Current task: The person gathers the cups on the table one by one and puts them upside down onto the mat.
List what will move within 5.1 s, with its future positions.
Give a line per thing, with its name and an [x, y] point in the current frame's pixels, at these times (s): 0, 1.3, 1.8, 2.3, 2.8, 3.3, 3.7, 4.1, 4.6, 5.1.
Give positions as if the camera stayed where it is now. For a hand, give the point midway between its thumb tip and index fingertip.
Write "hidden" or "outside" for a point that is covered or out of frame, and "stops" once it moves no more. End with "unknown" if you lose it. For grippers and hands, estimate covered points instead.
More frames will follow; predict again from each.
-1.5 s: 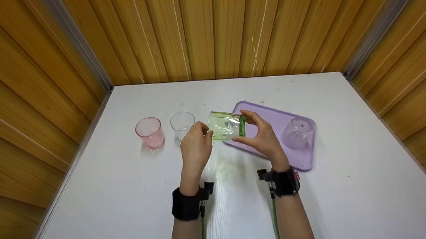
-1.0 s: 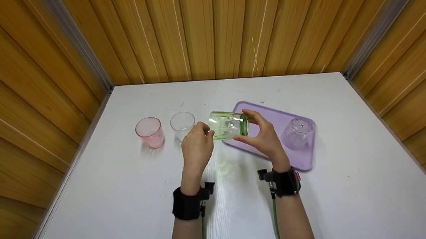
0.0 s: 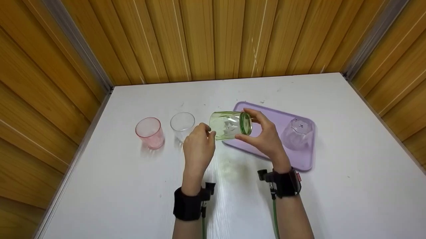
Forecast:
green translucent cup: [230, 125] [230, 126] [230, 126] [233, 125] [234, 125] [236, 126] [237, 126] [238, 127] [240, 128] [242, 129]
left hand: [216, 134] [215, 134] [215, 133] [216, 134] [218, 134] [220, 135] [222, 136] [223, 138] [227, 141] [229, 144]

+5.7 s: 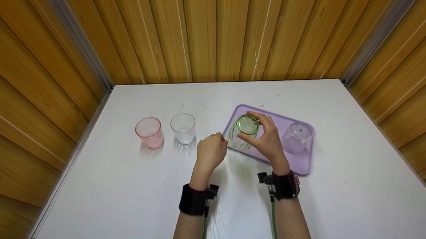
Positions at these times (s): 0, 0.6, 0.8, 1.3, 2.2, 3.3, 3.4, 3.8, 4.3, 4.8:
green translucent cup: [244, 132] [256, 132] [260, 133] [267, 134] stops
clear colorless cup: [184, 128] [184, 128] [184, 128] [181, 129] [179, 131] [185, 132] [185, 132] [186, 133] [185, 135] [192, 135]
left hand: [229, 144] [189, 133] [191, 135] [193, 137] [193, 137] [193, 144] [193, 145] [193, 143] [192, 139] [197, 137]
right hand: [246, 127] [260, 124] [263, 124] [270, 126] stops

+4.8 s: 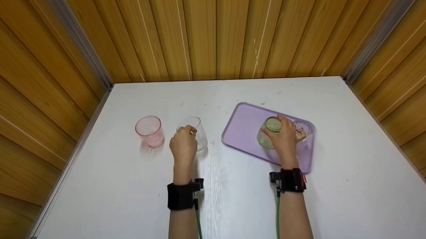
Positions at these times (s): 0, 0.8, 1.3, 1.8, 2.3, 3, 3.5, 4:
clear colorless cup: [192, 133] [196, 133] [197, 131] [200, 130] [204, 130] stops
left hand: [198, 135] [200, 133] [201, 132] [204, 132] [209, 132] stops
right hand: [274, 125] [271, 122] [268, 121] [259, 121] [250, 123] [245, 123] stops

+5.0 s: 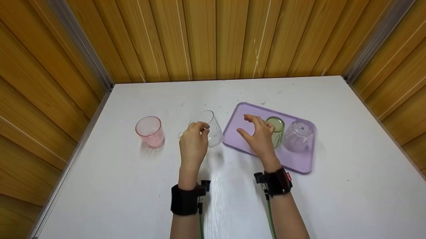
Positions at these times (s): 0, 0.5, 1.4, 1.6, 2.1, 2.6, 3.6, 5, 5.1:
clear colorless cup: [207, 129] [208, 129] [216, 132] [217, 131] [218, 132] [222, 134] [223, 135] stops
left hand: [211, 131] [214, 132] [222, 134] [224, 134] [226, 134] [229, 136] [230, 137] stops

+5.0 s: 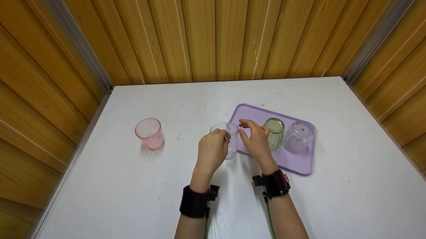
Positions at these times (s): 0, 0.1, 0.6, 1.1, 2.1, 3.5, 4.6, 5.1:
clear colorless cup: [224, 140] [224, 140] [223, 141] [224, 141] [223, 142] [223, 144] [228, 140] [225, 130]
left hand: [232, 141] [231, 141] [230, 142] [230, 141] [230, 142] [232, 144] [228, 141] [221, 134]
right hand: [243, 127] [242, 127] [241, 128] [241, 128] [241, 129] [240, 130] [239, 134] [232, 137]

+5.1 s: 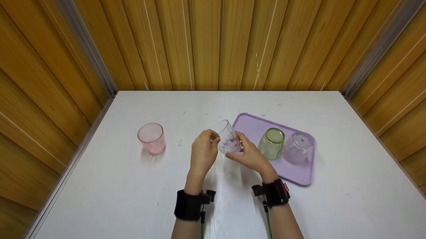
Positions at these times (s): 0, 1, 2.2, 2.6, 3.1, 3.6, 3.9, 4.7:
clear colorless cup: [227, 137] [231, 132] [236, 133] [238, 133] [238, 134] [238, 135] [239, 136] [243, 139]
left hand: [223, 141] [221, 138] [225, 146] [226, 147] [226, 147] [227, 149] [226, 150] [213, 146]
right hand: [233, 145] [242, 139] [248, 132] stops

